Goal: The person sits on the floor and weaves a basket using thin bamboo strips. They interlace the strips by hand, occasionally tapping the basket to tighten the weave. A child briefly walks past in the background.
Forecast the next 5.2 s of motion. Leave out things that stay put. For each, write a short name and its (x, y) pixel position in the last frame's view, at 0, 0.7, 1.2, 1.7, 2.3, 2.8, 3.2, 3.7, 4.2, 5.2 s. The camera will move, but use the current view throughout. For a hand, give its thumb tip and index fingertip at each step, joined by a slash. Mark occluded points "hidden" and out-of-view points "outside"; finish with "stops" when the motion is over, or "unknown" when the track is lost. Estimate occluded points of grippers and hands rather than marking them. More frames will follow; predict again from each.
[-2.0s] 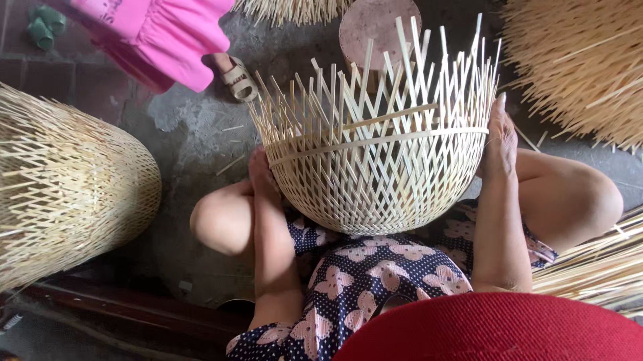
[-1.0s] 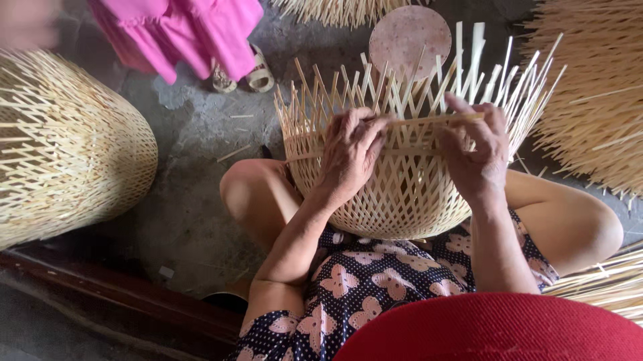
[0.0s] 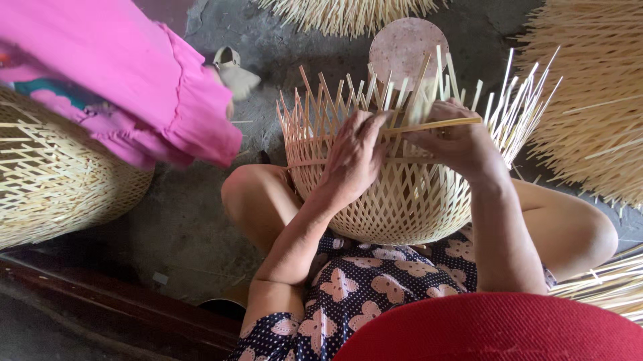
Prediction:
left hand: (382, 142)/(386, 114) (395, 149)/(395, 117) (400, 153)/(394, 125) (397, 159)/(395, 133) (405, 151)/(404, 118) (398, 146)/(396, 113) (409, 146)/(413, 131) (406, 153)/(413, 137) (406, 157)/(415, 139) (402, 153)/(400, 130)
right hand: (410, 136)/(419, 139) (430, 148)/(431, 138) (432, 146)/(432, 135) (423, 145)/(432, 113) (442, 154)/(450, 142) (446, 135)/(448, 130) (437, 134)/(435, 117) (410, 143)/(414, 125) (396, 156)/(416, 141) (450, 146)/(449, 136)

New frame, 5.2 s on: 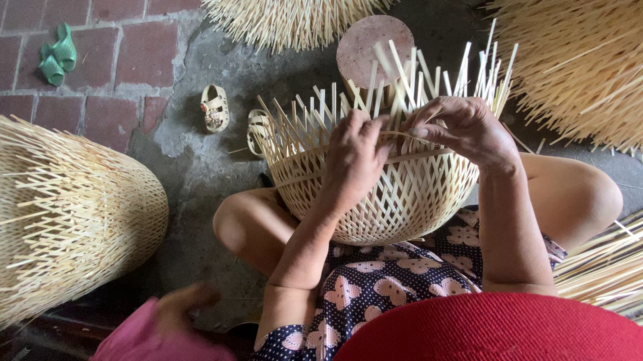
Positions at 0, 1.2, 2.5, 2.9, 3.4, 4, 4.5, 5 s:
open-weave bamboo basket: (380, 162) (380, 158) (383, 162) (378, 167) (374, 167) (378, 192) (402, 187) (401, 178)
left hand: (389, 146)/(379, 125) (392, 140)/(386, 122) (399, 158)/(377, 117) (394, 157)/(381, 127) (397, 147)/(387, 123) (449, 179)/(447, 167) (436, 162)/(446, 143) (421, 161)/(413, 138)
right hand: (423, 131)/(419, 122) (409, 124)/(407, 116) (421, 123)/(427, 123) (406, 142)/(406, 120) (418, 134)/(417, 127) (457, 176)/(457, 165) (456, 172)/(458, 158) (439, 139)/(436, 134)

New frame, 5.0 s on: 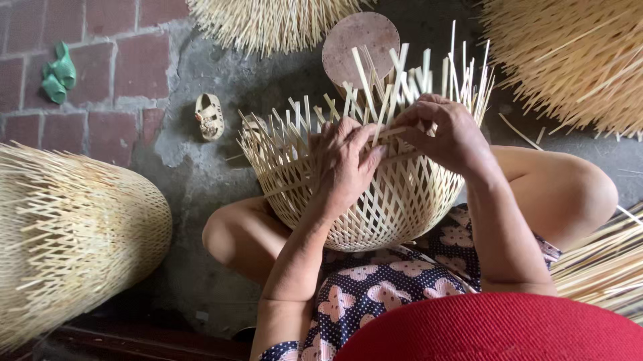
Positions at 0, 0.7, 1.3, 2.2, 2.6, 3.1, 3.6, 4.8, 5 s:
left hand: (385, 151)/(377, 129) (387, 155)/(379, 139) (385, 155)/(380, 138) (394, 154)/(385, 137) (393, 177)/(373, 122) (340, 160)/(330, 147) (366, 214)/(334, 173) (384, 172)/(381, 145) (373, 168)/(383, 144)
right hand: (400, 129)/(397, 124) (402, 135)/(396, 123) (399, 140)/(401, 136) (415, 144)/(415, 136) (409, 134)/(417, 135) (410, 132)/(417, 135) (413, 133)/(420, 138) (405, 134)/(403, 129) (404, 131)/(407, 125)

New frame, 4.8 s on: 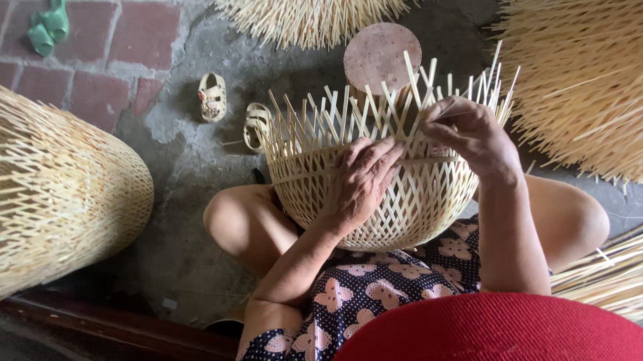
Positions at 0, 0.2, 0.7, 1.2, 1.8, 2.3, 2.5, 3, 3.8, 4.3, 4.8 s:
open-weave bamboo basket: (382, 168) (383, 166) (381, 169) (379, 173) (376, 175) (385, 172) (383, 174) (386, 172) (368, 162) (385, 158) (399, 150)
left hand: (398, 171)/(398, 144) (387, 167)/(400, 143) (396, 168)/(400, 142) (400, 164)/(402, 141) (406, 170)/(408, 151) (413, 173)/(405, 153) (415, 171)/(408, 156) (415, 171)/(410, 157) (393, 163)/(381, 149) (414, 155)/(404, 119) (410, 155)/(405, 124)
right hand: (424, 133)/(422, 129) (421, 131)/(425, 125) (406, 132)/(405, 121) (399, 128)/(403, 127) (409, 127)/(429, 88) (391, 130)/(395, 124) (402, 128)/(402, 124) (389, 134)/(402, 124) (469, 82)/(475, 62) (426, 133)/(431, 122) (432, 140)/(435, 118)

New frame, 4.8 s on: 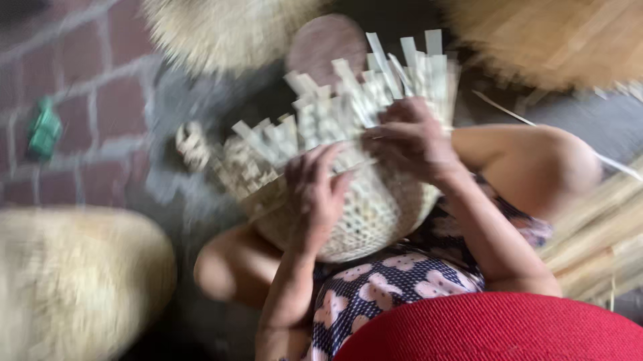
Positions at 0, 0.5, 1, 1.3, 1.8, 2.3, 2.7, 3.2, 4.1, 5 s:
open-weave bamboo basket: (342, 168) (353, 146) (354, 139) (352, 142) (354, 148) (339, 157) stops
long thin bamboo strip: hidden hidden hidden (635, 174) (526, 92) (457, 104) (461, 106) (458, 107) (451, 100) (448, 99)
left hand: (354, 170)/(339, 144) (315, 165)/(298, 146) (303, 160)/(282, 146) (314, 161)/(293, 141) (339, 153)/(328, 130) (348, 160)/(333, 131) (350, 160)/(336, 130) (351, 161)/(337, 131) (353, 164)/(329, 128) (352, 161)/(329, 122)
right hand: (373, 150)/(367, 131) (626, 131)/(632, 121) (618, 174)/(605, 184) outside (498, 89)/(494, 66) (418, 115)/(431, 117) (422, 113)/(436, 123) (418, 116)/(433, 126) (400, 116)/(408, 122) (396, 122)/(402, 122)

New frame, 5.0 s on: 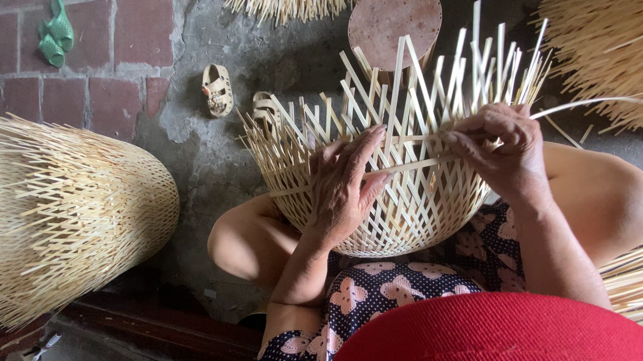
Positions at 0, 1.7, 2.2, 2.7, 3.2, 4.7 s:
open-weave bamboo basket: (384, 168) (403, 153) (416, 142) (429, 166) (437, 165) (385, 164)
long thin bamboo strip: (517, 120) (542, 94) (528, 69) (494, 83) (565, 116) (528, 106)
small glue bottle with red nozzle: (624, 215) (624, 215) (624, 215) (619, 198) outside (462, 125)
left hand: (392, 174)/(375, 131) (379, 169)/(375, 144) (370, 152)/(364, 131) (418, 145)/(414, 120) (412, 162)/(412, 134) (395, 169)/(388, 138)
right hand: (447, 135)/(454, 137) (477, 120)/(493, 94) (602, 200)/outside (575, 169)/(588, 170) (567, 140)/(627, 77) (445, 148)/(438, 117)

